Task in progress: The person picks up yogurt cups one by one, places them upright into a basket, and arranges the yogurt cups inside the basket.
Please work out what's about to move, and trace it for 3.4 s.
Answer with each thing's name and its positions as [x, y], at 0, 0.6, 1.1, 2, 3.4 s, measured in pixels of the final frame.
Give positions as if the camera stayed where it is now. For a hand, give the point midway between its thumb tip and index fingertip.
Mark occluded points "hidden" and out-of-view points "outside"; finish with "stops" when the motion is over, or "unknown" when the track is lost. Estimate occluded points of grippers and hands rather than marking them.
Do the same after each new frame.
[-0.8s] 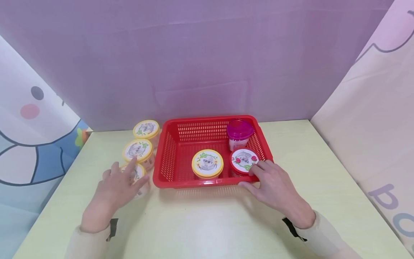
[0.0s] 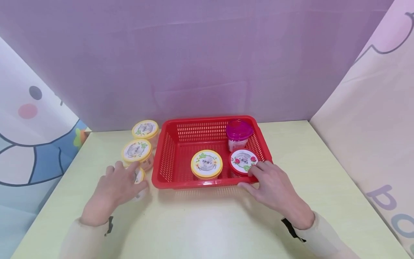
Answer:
yogurt cup with yellow koala lid: [132, 181] [132, 179] [132, 166] [140, 144] [165, 120]
left hand: [141, 177] [140, 171] [142, 158] [148, 138] [174, 112]

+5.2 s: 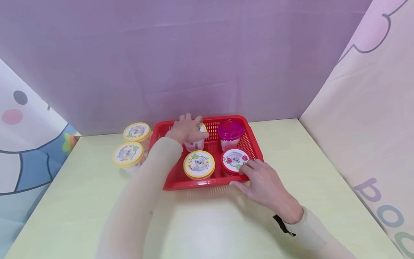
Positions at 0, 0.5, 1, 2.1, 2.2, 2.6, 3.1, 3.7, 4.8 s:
yogurt cup with yellow koala lid: [195, 135] [201, 137] stops
left hand: [203, 128] [208, 133] [214, 137] unknown

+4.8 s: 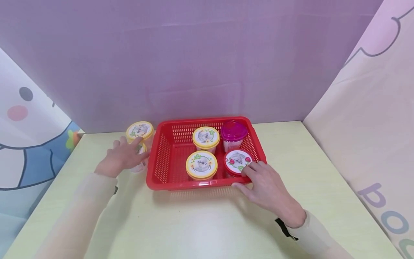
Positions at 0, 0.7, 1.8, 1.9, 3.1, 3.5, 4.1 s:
yogurt cup with yellow koala lid: [134, 157] [135, 156] [135, 146] [136, 143] [152, 125] [165, 127] [175, 129]
left hand: [144, 147] [144, 147] [146, 136] [145, 134] [159, 116] [173, 119] [183, 120]

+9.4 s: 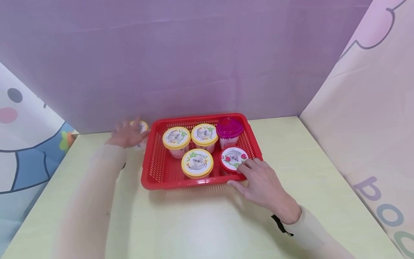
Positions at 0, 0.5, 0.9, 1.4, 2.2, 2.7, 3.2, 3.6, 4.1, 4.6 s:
yogurt cup with yellow koala lid: [138, 134] [137, 133] [136, 139] [134, 145] [131, 144] [128, 139] [133, 135] [144, 135] [156, 139] [165, 148]
left hand: [144, 122] [147, 125] [146, 130] [144, 137] [138, 135] [135, 133] [140, 131] [151, 130] [164, 133] [173, 144]

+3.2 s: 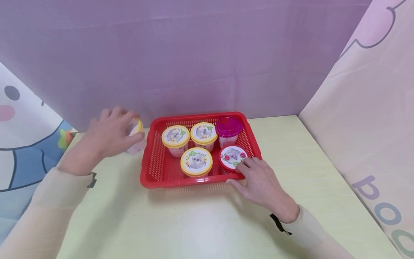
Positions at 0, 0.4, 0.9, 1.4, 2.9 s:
yogurt cup with yellow koala lid: [132, 134] [143, 134] [155, 138] [164, 147] [173, 161]
left hand: [139, 130] [150, 128] [163, 132] [172, 143] [184, 159]

